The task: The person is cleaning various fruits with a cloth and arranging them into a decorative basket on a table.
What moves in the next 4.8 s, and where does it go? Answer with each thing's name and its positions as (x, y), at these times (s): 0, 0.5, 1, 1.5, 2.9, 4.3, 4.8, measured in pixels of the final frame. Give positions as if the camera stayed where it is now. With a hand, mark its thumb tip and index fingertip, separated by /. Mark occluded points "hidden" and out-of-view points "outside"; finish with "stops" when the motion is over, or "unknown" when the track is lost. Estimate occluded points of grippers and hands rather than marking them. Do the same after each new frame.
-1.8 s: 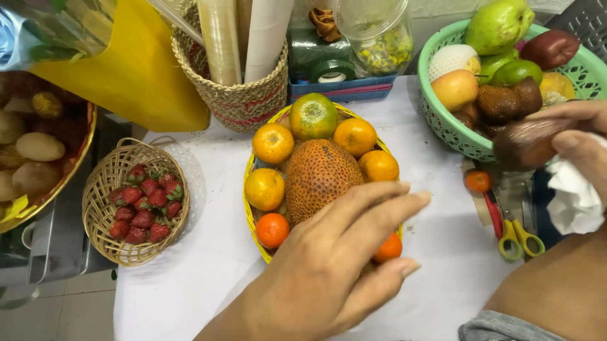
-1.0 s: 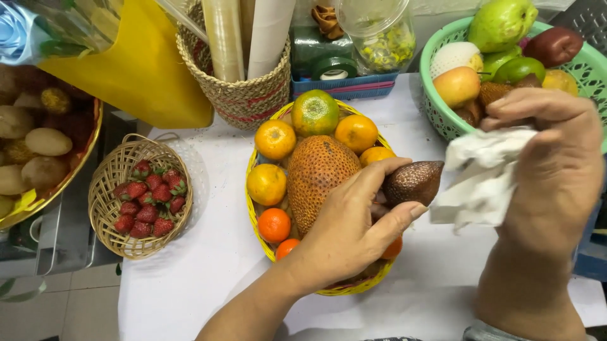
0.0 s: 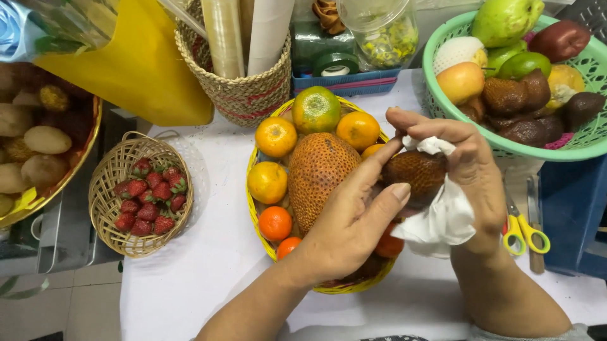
white tissue cloth: (441, 216) (449, 206) (437, 225) (444, 239) hidden hidden hidden
large pointed brown snake fruit: (415, 175) (395, 173) (388, 182) (386, 187) (316, 277) hidden hidden
left hand: (402, 189)/(401, 140) (398, 193)/(405, 151) (377, 186)/(380, 160) (389, 210)/(387, 150) (293, 273)/(294, 254) (292, 273)/(268, 237) (293, 280)/(268, 238)
right hand: (465, 151)/(419, 135) (471, 138)/(446, 123) (397, 209)/(389, 167) (409, 212)/(394, 158) (327, 285)/(317, 264) unknown

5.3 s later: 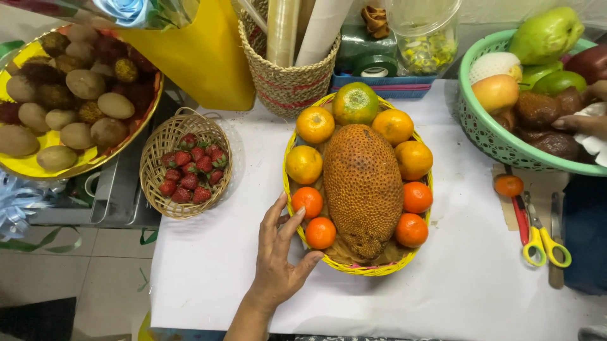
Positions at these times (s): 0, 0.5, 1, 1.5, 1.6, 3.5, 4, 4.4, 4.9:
white tissue cloth: (594, 133) outside outside (582, 159) (583, 155) hidden hidden hidden outside
large pointed brown snake fruit: hidden (587, 100) (584, 114) hidden hidden hidden hidden hidden hidden
reddish-brown snake fruit: (537, 109) (537, 109) (537, 109) (534, 107) (537, 105) (533, 79) stops
left hand: (320, 253)/(302, 212) (319, 251)/(301, 212) (319, 250)/(301, 212) (319, 250)/(301, 213) (319, 250)/(301, 213) (319, 243)/(301, 205) (320, 244)/(301, 204) (296, 219)/(284, 173) (282, 109)/(290, 95)
right hand: (556, 123)/(573, 102) (581, 115)/(598, 98) (582, 113)/(596, 99) (516, 129)/(527, 92) (526, 122)/(532, 91) unknown

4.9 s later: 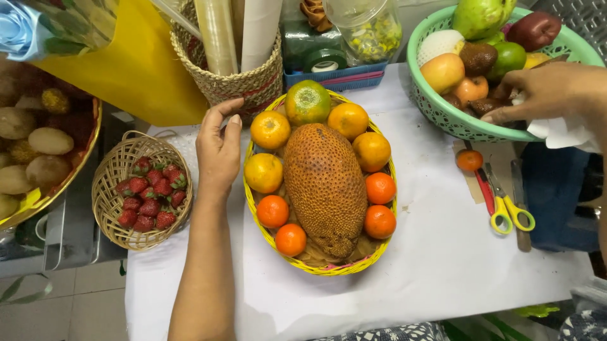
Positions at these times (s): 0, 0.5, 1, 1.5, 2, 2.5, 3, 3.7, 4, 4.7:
white tissue cloth: (563, 133) (590, 91) (580, 108) (570, 130) (489, 221) (354, 267) (365, 267) (383, 267) (389, 281) (345, 270)
dark brown snake fruit: hidden (504, 94) (519, 82) (511, 90) (438, 181) (322, 262) (315, 256) (351, 261) (358, 278) (323, 264)
left hand: (233, 119)/(239, 103) (246, 129)/(252, 120) (249, 131)/(256, 124) stops
right hand: (481, 120)/(507, 100) (530, 84)/(546, 74) (525, 83)/(523, 70) (519, 87)/(513, 75) (456, 176)/(436, 154) (328, 280)/(328, 245) (311, 268)/(324, 243) (355, 279)/(352, 240) (364, 290)/(345, 263) (328, 282)/(328, 248)

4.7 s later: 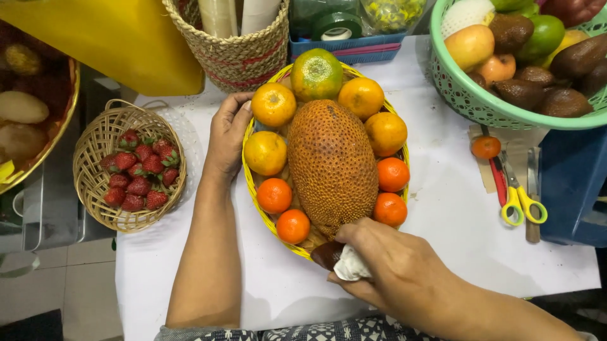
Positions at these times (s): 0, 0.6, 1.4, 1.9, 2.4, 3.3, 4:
white tissue cloth: (352, 264) (318, 266) (322, 256) (327, 259) (312, 255) hidden hidden
dark brown snake fruit: (327, 255) (309, 250) (307, 247) (309, 247) hidden hidden hidden
left hand: (250, 104)/(257, 98) (250, 104)/(257, 98) (247, 102)/(254, 95) (299, 250)/(300, 210) (297, 242)/(299, 215) stops
right hand: (333, 276)/(335, 241) (327, 262)/(307, 234) (328, 266)/(316, 229) (331, 264)/(315, 239) (323, 251)/(317, 237) (327, 250)/(305, 231) (321, 247)/(314, 239)

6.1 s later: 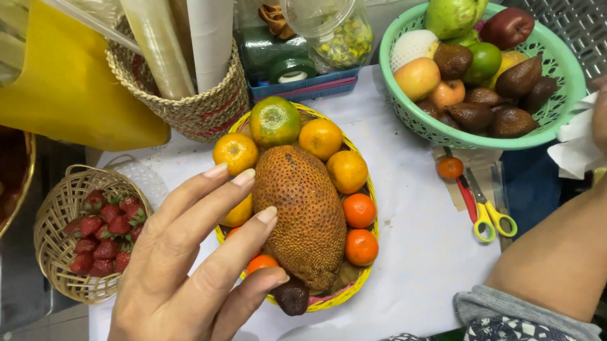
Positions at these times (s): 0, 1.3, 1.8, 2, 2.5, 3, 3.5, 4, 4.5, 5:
white tissue cloth: (579, 142) (481, 114) (543, 110) (541, 101) (494, 96) (504, 88) (532, 105) (560, 120) (573, 129) (453, 252)
round dark snake fruit: (470, 116) (465, 99) hidden hidden hidden (480, 102) (475, 101) (491, 94) (510, 87) (396, 207)
left hand: (278, 274)/(270, 217) (272, 267)/(260, 219) (273, 284)/(261, 234) (273, 289)/(260, 237) (258, 282)/(244, 236) (258, 271)/(243, 226) (261, 266)/(245, 221) (264, 274)/(251, 227) (281, 277)/(270, 225) (363, 263)/(346, 188)
right hand: (580, 88)/(581, 94) (474, 116)/(459, 105) (463, 113)/(458, 115) (457, 110)/(450, 117) (488, 127)/(469, 83) (499, 87)/(500, 51) (486, 104)/(498, 99) (488, 102)/(509, 85) (523, 95)/(511, 81) (419, 218)/(388, 190)

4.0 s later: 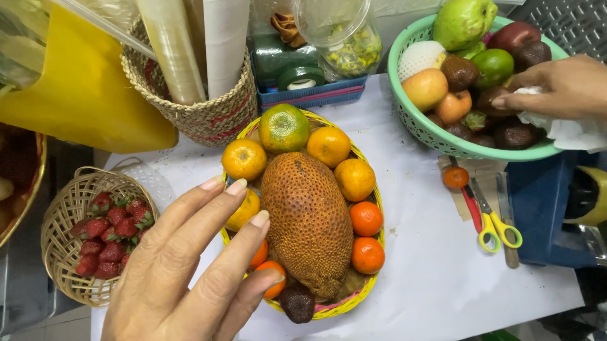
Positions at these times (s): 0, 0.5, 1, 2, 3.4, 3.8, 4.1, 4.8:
white tissue cloth: (564, 128) (578, 136) (459, 255) (384, 250) (409, 255) (409, 235) (489, 201) (369, 243)
round dark snake fruit: (496, 100) (515, 94) (403, 209) (356, 236) (372, 242) (370, 243) (373, 238) (356, 216)
left hand: (273, 270)/(262, 223) (290, 274)/(280, 222) (370, 262)/(356, 187) (362, 261)/(348, 219) (385, 265)/(375, 223) (387, 269)/(374, 227) (377, 255)/(380, 201) (361, 238)/(348, 180)
right hand: (493, 108)/(514, 92) (528, 102)/(516, 88) (426, 219)/(394, 192) (373, 188)/(344, 186) (395, 237)/(391, 221) (402, 214)/(404, 210) (466, 155)/(473, 157) (386, 233)/(360, 179)

